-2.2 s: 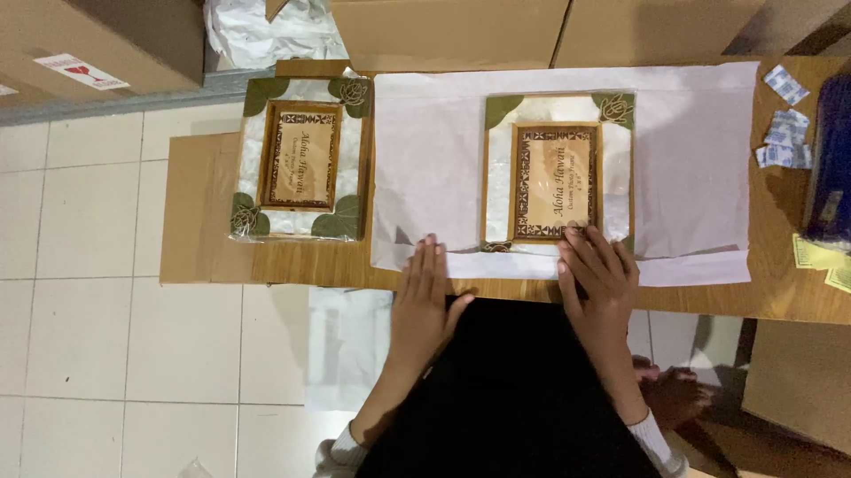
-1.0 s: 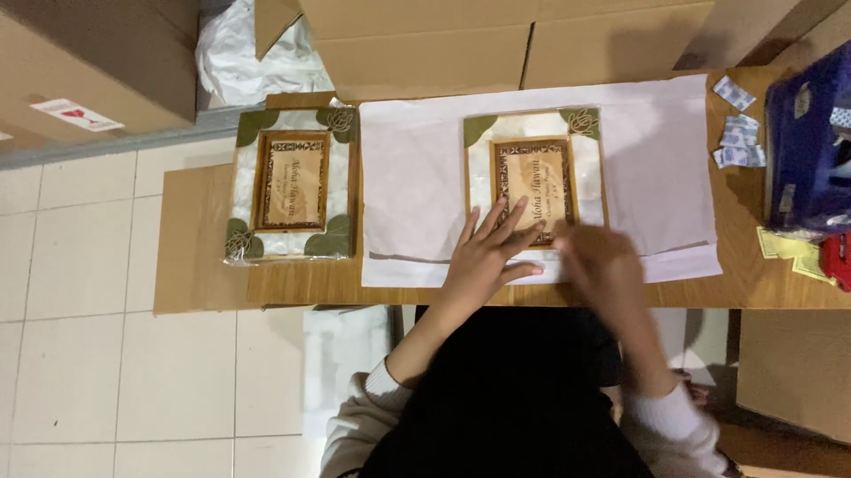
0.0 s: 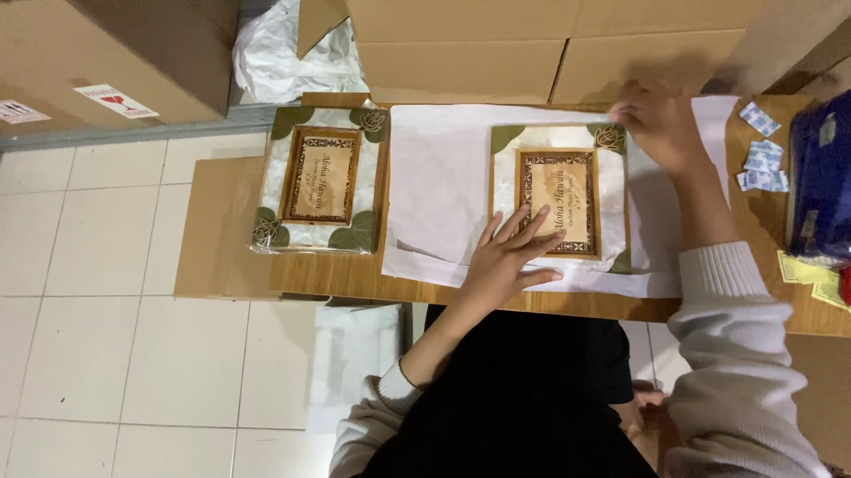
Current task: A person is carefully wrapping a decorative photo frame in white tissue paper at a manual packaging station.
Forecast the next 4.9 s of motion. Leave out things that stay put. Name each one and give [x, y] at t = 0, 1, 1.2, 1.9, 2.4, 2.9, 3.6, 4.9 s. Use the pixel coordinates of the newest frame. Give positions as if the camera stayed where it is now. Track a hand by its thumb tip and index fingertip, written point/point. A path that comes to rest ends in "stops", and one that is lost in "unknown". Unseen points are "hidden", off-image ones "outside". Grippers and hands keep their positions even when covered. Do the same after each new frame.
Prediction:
left hand: [557, 276]/[564, 232] [549, 172]/[540, 172] [501, 128]/[509, 101] [512, 140]/[504, 131] [513, 138]/[502, 129] [513, 138]/[505, 128] [511, 137]/[512, 130] [506, 146]/[529, 130]
right hand: [613, 105]/[614, 127] [565, 172]/[606, 137] [576, 161]/[607, 135] [651, 133]/[639, 121] [676, 117]/[668, 115] [726, 139]/[745, 97] [593, 139]/[601, 135] [705, 119]/[719, 118]

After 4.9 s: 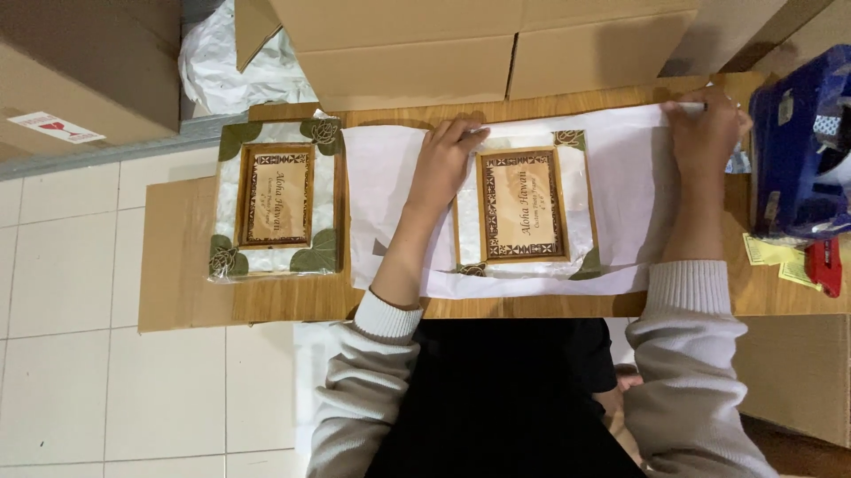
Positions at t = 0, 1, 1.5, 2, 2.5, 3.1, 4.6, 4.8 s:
left hand: [466, 150]/[487, 132] [475, 148]/[490, 136] [475, 148]/[490, 136] [476, 145]/[489, 134] [478, 152]/[490, 139] [411, 135]/[417, 138] [402, 142]/[400, 110] [366, 139]/[379, 120]
right hand: [665, 104]/[679, 103] [581, 115]/[575, 102] [584, 133]/[598, 99] [624, 120]/[646, 87] [536, 158]/[535, 111] [523, 163]/[520, 129] stops

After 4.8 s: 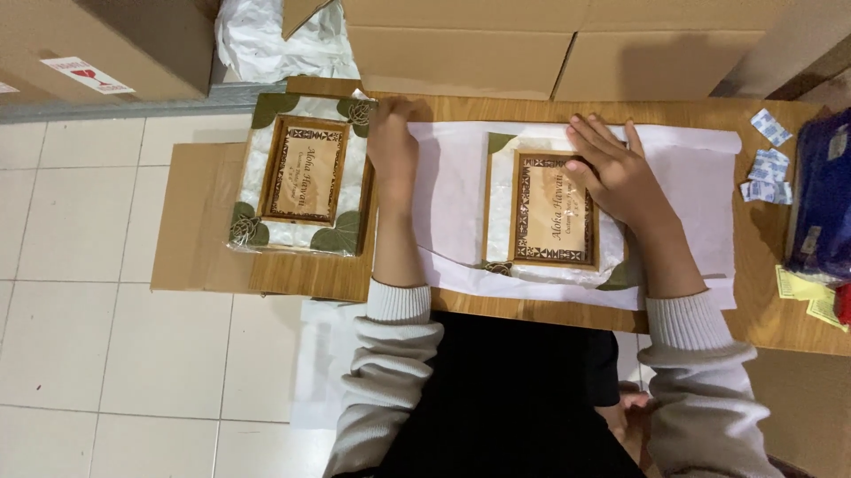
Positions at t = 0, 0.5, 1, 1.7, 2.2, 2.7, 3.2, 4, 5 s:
decorative photo frame with green leaf corners: [556, 208] [556, 208] [556, 208] [554, 213] [561, 266] stops
white tissue paper sheet: [557, 212] [557, 214] [551, 216] [554, 218] [557, 268] [565, 268] [562, 260] [561, 257] [570, 250]
left hand: [403, 125]/[418, 107] [483, 128]/[502, 117] [489, 145]/[506, 137] [486, 166]/[516, 144] [464, 265]/[460, 268] [492, 224]/[503, 212] [498, 175]/[490, 140] [502, 173]/[502, 137] [506, 170]/[517, 154]
right hand: [567, 167]/[567, 132] [565, 166]/[565, 132] [633, 222]/[642, 198] [600, 280]/[632, 283] [661, 252]/[669, 248] [668, 221]/[671, 218] [664, 208]/[676, 199] [654, 209]/[680, 197] [665, 206]/[667, 192]

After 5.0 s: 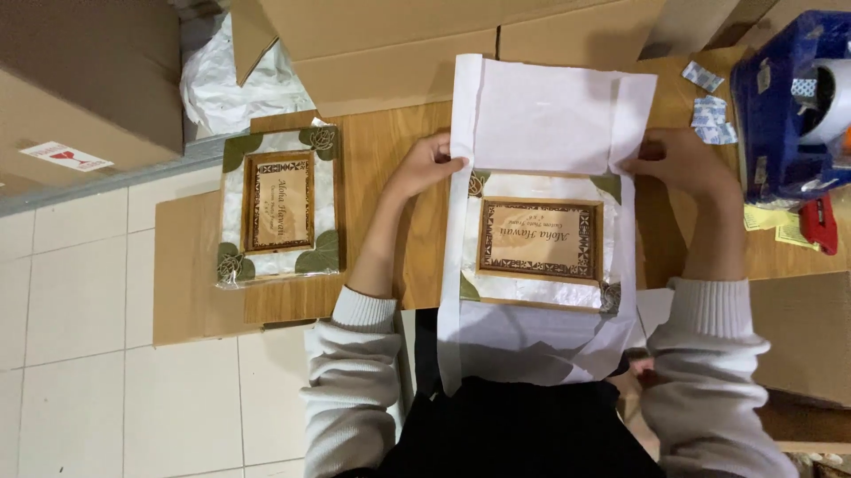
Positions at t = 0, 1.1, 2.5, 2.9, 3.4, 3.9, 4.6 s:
white tissue paper sheet: [543, 226] [540, 247] [539, 270] stops
left hand: [466, 162]/[474, 146] [469, 168]/[471, 147] [449, 200]/[467, 187] [445, 202]/[468, 185] [460, 211]/[464, 197] [459, 223]/[461, 215] [461, 242]/[465, 233]
right hand: [621, 167]/[621, 154] [625, 182]/[632, 165] [628, 208]/[629, 188] [618, 217]/[622, 189] [635, 212]/[630, 202] [622, 229]/[637, 213] [624, 251]/[630, 245]

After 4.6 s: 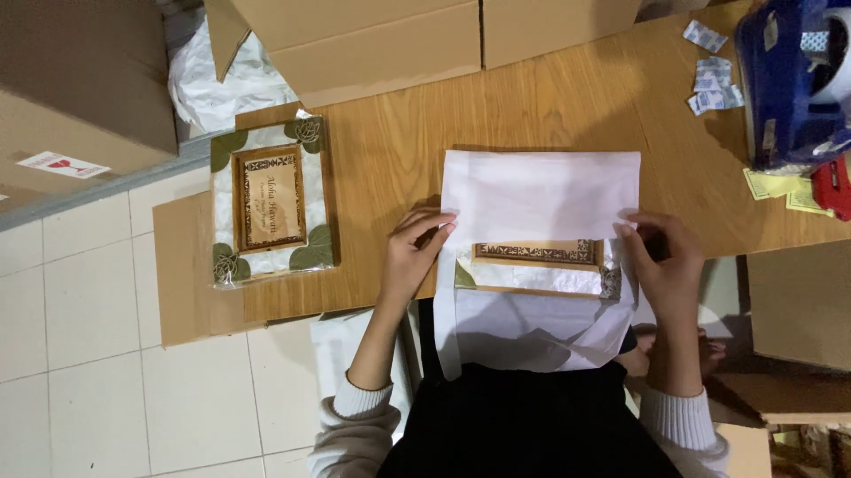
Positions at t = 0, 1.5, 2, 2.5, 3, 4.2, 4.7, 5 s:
right hand: [622, 227]/[629, 221] [632, 218]/[660, 205] [630, 224]/[627, 209] [630, 228]/[634, 219] [623, 226]/[629, 220] [637, 226]/[639, 208] [632, 229]/[629, 207] [651, 237]/[647, 220]

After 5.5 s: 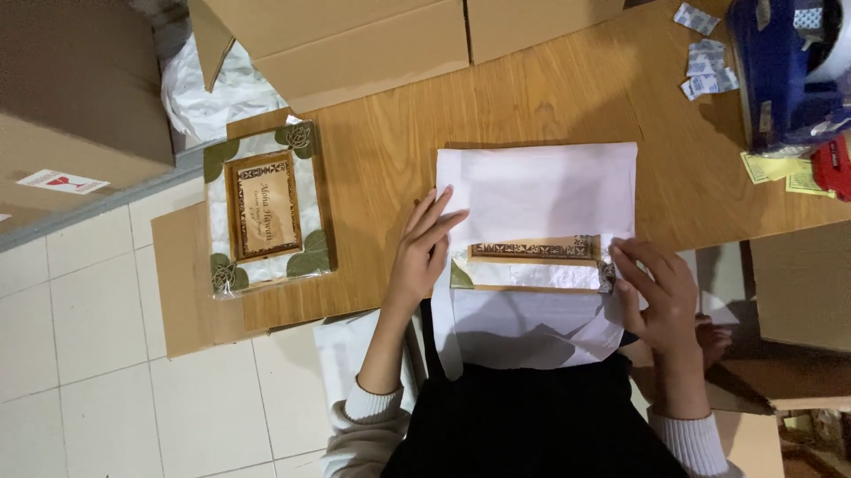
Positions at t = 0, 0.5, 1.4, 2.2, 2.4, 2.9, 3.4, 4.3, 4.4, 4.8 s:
decorative photo frame with green leaf corners: [535, 220] [535, 220] [535, 220] [535, 220] [535, 220] [532, 225] [518, 206] [479, 113] stops
white tissue paper sheet: [535, 251] [534, 253] [534, 253] [534, 254] [533, 256] [533, 257] [521, 245] [490, 161] stops
left hand: [443, 233]/[465, 212] [444, 234]/[466, 214] [454, 252]/[458, 217] [455, 251]/[461, 221] [457, 255]/[458, 225] [442, 249]/[450, 234] [459, 279]/[440, 225] [438, 186]/[409, 138] [414, 170]/[411, 138] [430, 196]/[414, 144]
right hand: [621, 278]/[611, 253] [615, 285]/[608, 251] [620, 277]/[616, 251] [612, 290]/[605, 256] [612, 291]/[608, 253] [616, 275]/[620, 249] [594, 274]/[601, 221] [558, 154]/[558, 104] [568, 143]/[559, 98] [565, 169]/[559, 90]

